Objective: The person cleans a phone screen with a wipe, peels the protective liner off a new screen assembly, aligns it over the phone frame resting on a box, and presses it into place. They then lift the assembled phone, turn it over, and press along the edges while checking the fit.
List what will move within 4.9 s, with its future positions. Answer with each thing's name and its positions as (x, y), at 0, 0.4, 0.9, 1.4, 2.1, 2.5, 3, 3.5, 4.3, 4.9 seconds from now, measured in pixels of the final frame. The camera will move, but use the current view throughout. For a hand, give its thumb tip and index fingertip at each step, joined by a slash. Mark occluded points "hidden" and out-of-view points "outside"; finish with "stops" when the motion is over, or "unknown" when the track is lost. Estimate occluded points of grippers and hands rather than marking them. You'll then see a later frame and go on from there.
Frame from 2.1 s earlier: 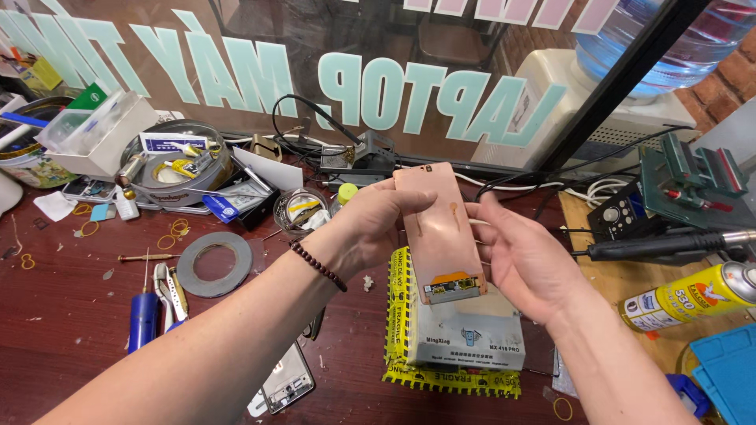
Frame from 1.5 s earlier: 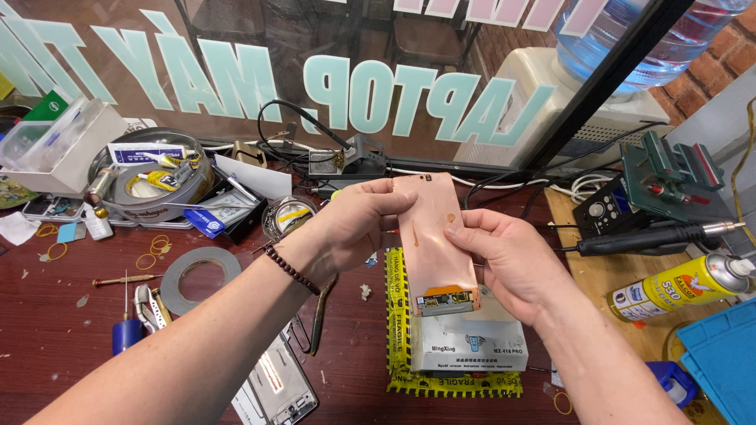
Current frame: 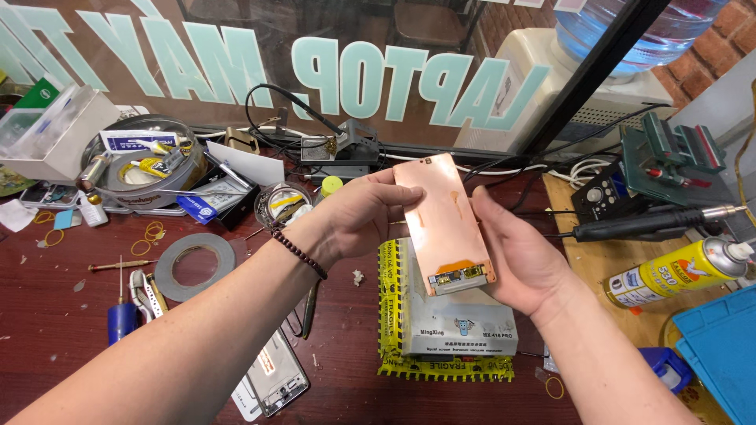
copper-backed phone screen assembly: (443, 224) (383, 203) (374, 209) (426, 204) (527, 204) (547, 213) (542, 222) (545, 218) (477, 194) (489, 199)
gray metal phone frame: (273, 368) (273, 368) (284, 358) (257, 344) (353, 261) (407, 228) (426, 221) (423, 223) (440, 222) (438, 225)
left hand: (420, 190)/(433, 175) (335, 171)/(342, 170) (294, 329)/(231, 294) (257, 325)/(236, 322) (307, 193)/(369, 210) (349, 155)/(421, 176) (376, 151)/(447, 174) (375, 152)/(445, 174) (380, 150)/(452, 174) (379, 154)/(454, 175)
right hand: (480, 191)/(432, 200) (412, 169)/(359, 186) (395, 182)/(353, 199) (456, 178)/(401, 190) (573, 188)/(499, 184) (597, 200)/(521, 193) (593, 211)/(516, 197) (601, 207)/(518, 193) (486, 211)/(471, 188) (502, 208)/(482, 191)

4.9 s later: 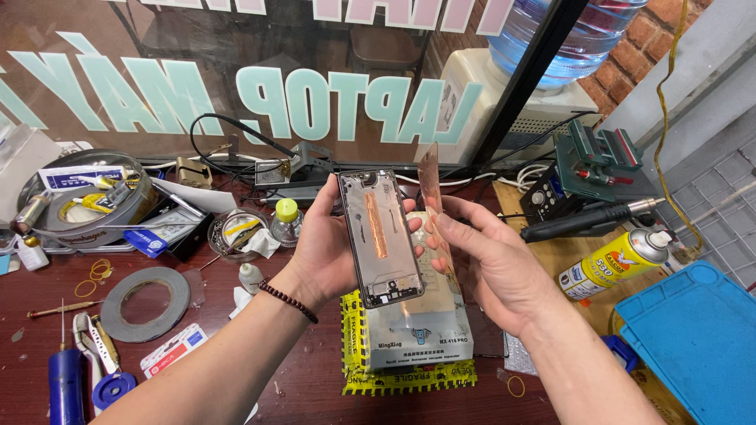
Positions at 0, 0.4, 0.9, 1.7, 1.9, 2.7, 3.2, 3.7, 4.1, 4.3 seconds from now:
copper-backed phone screen assembly: (435, 209) (434, 210) (442, 211) (468, 165) (471, 181) (474, 229) (448, 238) (450, 230) (390, 229) (385, 231)
gray metal phone frame: (380, 237) (379, 238) (376, 240) (390, 271) (391, 272) (392, 267) (378, 257) (370, 249) stops
left hand: (330, 174)/(404, 188) (329, 174)/(402, 189) (331, 179)/(401, 192) (383, 231)/(421, 250) (370, 227)/(406, 256) (339, 220)/(368, 239) (340, 209)/(366, 217) (307, 196)/(378, 202) (329, 192)/(388, 196) (333, 192)/(387, 195)
right hand: (444, 216)/(430, 202) (446, 217)/(431, 202) (452, 216)/(437, 199) (502, 154)/(453, 154) (500, 168)/(458, 168) (498, 216)/(458, 222) (477, 220)/(425, 230) (469, 222)/(440, 208) (385, 266)/(413, 212) (379, 265)/(407, 212)

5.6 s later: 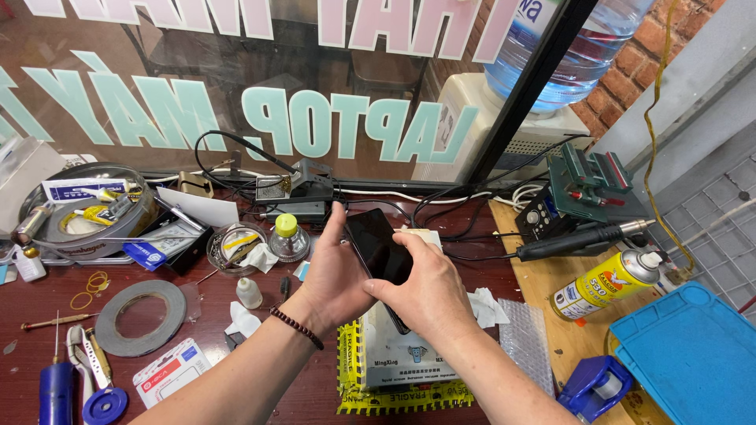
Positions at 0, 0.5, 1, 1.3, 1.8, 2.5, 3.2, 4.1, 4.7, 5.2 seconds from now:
left hand: (339, 205)/(388, 223) (376, 233)/(395, 239) (372, 233)/(393, 235) (365, 230)/(391, 228) (362, 224)/(380, 221) (350, 222)/(367, 226) (353, 222)/(372, 223) stops
right hand: (369, 288)/(399, 235) (370, 287)/(396, 232) (370, 287)/(397, 233) (395, 269)/(418, 233) (412, 268)/(407, 260) (417, 267)/(412, 260) (420, 268)/(413, 261) stops

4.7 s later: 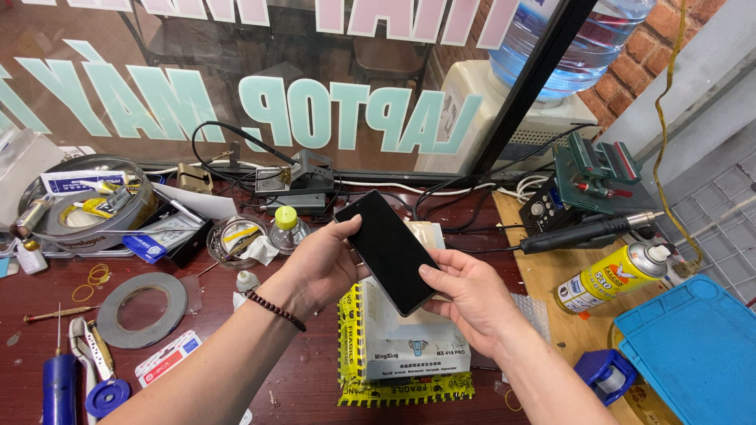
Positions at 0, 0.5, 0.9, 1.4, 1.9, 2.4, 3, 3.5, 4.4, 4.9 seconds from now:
left hand: (355, 217)/(376, 217) (357, 218)/(376, 217) (356, 219)/(377, 219) (356, 220)/(378, 220) (363, 217)/(382, 218) (366, 220)/(382, 223) (368, 222)/(385, 224) (368, 228)/(382, 226) (368, 225)/(382, 222) (372, 223)/(381, 214)
right hand: (426, 266)/(418, 256) (426, 266)/(418, 256) (427, 267)/(417, 258) (428, 265)/(417, 256) (432, 258)/(432, 243) (435, 263)/(429, 251) (437, 268)/(430, 257) (435, 268)/(428, 257) (435, 265)/(428, 254) (437, 265)/(433, 252)

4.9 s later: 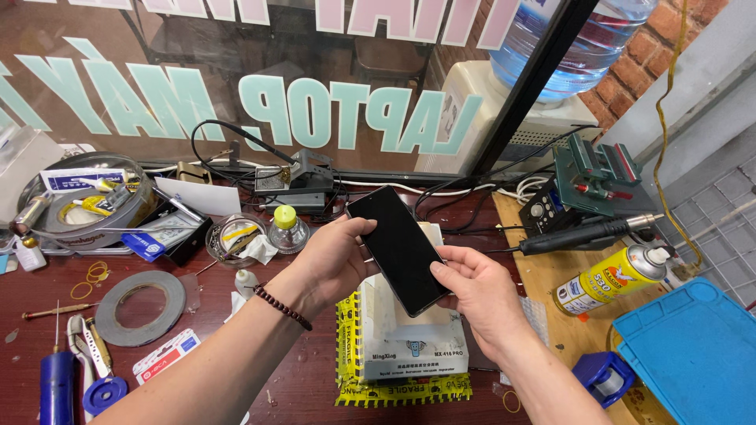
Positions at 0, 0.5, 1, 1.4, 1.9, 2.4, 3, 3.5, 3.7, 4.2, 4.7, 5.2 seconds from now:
left hand: (371, 223)/(380, 214) (372, 223)/(380, 215) (373, 225)/(382, 217) (372, 225)/(383, 218) (371, 228)/(385, 220) (371, 225)/(382, 218) (373, 227)/(382, 216) (380, 226)/(388, 217) (371, 212)/(392, 215) (353, 209)/(388, 217) (348, 216)/(383, 222) (357, 220)/(382, 222)
right hand: (436, 265)/(432, 253) (438, 262)/(433, 255) (441, 265)/(434, 257) (440, 264)/(433, 255) (443, 267)/(434, 257) (439, 270)/(432, 257) (392, 293)/(429, 218) (394, 284)/(426, 208) (394, 284)/(427, 210) (393, 284)/(423, 217) (387, 291)/(411, 240) (387, 290)/(409, 242)

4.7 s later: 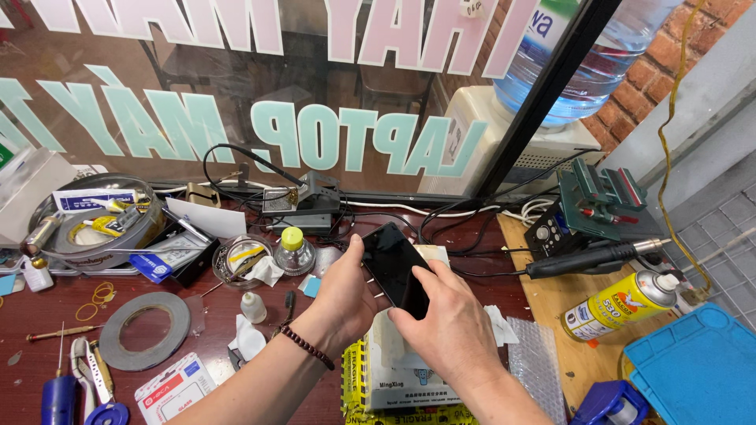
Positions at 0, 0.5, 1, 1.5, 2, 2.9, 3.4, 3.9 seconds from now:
left hand: (354, 238)/(389, 244) (364, 242)/(388, 244) (363, 247)/(385, 248) (366, 246)/(389, 248) (370, 248)/(390, 250) (374, 250)/(388, 250) stops

